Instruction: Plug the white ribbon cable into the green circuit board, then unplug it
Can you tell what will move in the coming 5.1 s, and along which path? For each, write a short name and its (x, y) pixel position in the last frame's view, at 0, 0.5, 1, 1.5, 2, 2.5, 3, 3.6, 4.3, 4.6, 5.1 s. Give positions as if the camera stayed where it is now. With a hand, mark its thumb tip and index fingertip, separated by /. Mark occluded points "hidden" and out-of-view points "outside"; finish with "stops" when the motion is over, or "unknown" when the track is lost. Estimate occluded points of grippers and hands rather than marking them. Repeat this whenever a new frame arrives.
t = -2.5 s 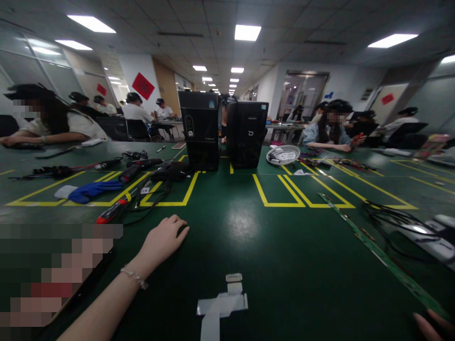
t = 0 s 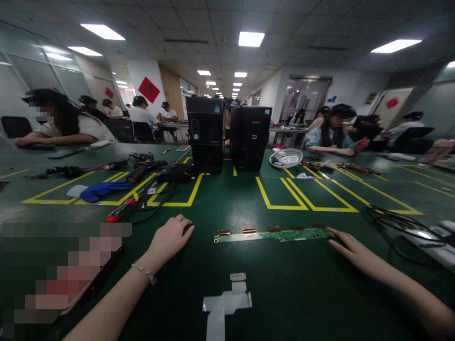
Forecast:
white ribbon cable: (221, 305) (221, 305) (221, 305) (221, 305) (221, 305) (221, 305) (240, 289) (248, 260) stops
long green circuit board: (274, 234) (245, 237) (233, 240) (224, 240) (220, 240) (215, 239) stops
left hand: (192, 226)/(191, 226) (192, 225)/(191, 223) (193, 225)/(192, 225) (193, 226)/(192, 225) (193, 226)/(193, 225) (206, 232)/(209, 230) (232, 330)/(251, 303) (262, 295)/(258, 268) (250, 296)/(253, 264) (251, 295)/(252, 260) (254, 301)/(252, 263)
right hand: (332, 241)/(326, 229) (305, 239)/(302, 228) (292, 256)/(289, 238) (284, 262)/(274, 242) (265, 262)/(253, 248) (265, 260)/(254, 246) (264, 260)/(253, 246) (264, 260)/(253, 244) (265, 262)/(254, 245) stops

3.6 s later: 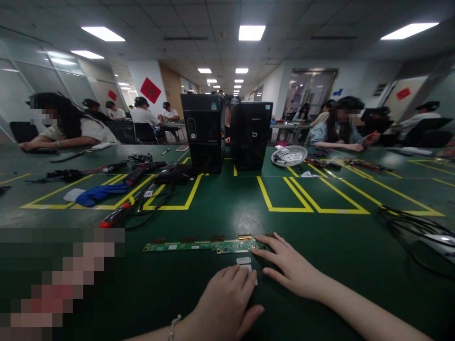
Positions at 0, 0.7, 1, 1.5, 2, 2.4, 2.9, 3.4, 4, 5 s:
left hand: (261, 312)/(257, 278) (248, 312)/(252, 274) (249, 311)/(251, 270) (252, 318)/(251, 273) (254, 322)/(251, 272) (253, 321)/(249, 271) (252, 318)/(251, 271) stops

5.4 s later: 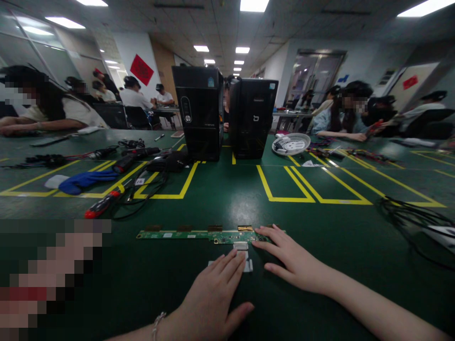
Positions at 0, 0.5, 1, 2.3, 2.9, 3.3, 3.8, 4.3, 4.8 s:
white ribbon cable: (247, 261) (246, 262) (247, 262) (247, 262) (239, 257) (230, 262) stops
left hand: (249, 308)/(247, 262) (249, 307)/(247, 261) (249, 307)/(248, 261) (252, 303)/(248, 260) (257, 319)/(254, 274) (255, 324)/(252, 277) (256, 330)/(251, 277) (258, 331)/(251, 273) (256, 330)/(251, 273)

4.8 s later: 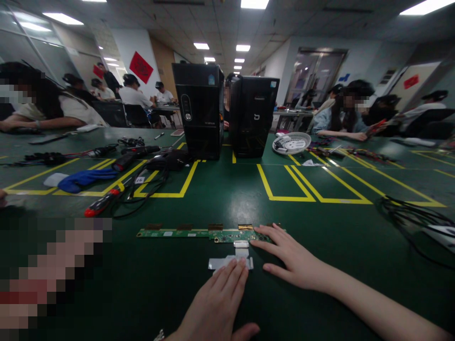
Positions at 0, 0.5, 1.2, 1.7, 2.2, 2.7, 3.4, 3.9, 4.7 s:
white ribbon cable: (228, 261) (228, 261) (224, 262) (224, 262) (223, 263) (222, 262) (222, 261) (223, 261) (244, 257)
left hand: (256, 328)/(251, 272) (260, 329)/(250, 272) (256, 315)/(251, 268) (253, 315)/(249, 268) (254, 316)/(248, 267) (251, 313)/(246, 266) (256, 314)/(247, 263) (257, 312)/(251, 264) (255, 309)/(253, 263)

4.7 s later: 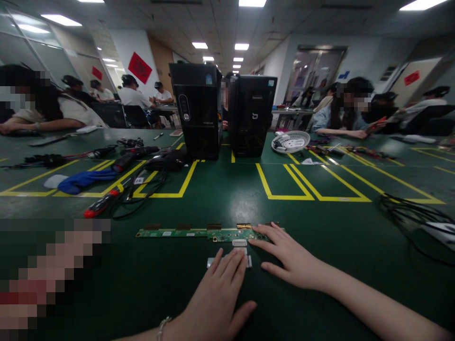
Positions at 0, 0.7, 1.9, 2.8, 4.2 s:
white ribbon cable: (243, 256) (221, 273) (221, 273) (221, 273) (245, 275)
long green circuit board: (210, 233) (217, 234) (215, 231) (214, 231) (227, 230)
left hand: (254, 307)/(251, 262) (215, 229)/(220, 226) (156, 205)/(161, 205) (156, 204)/(159, 207) (163, 212)/(160, 208)

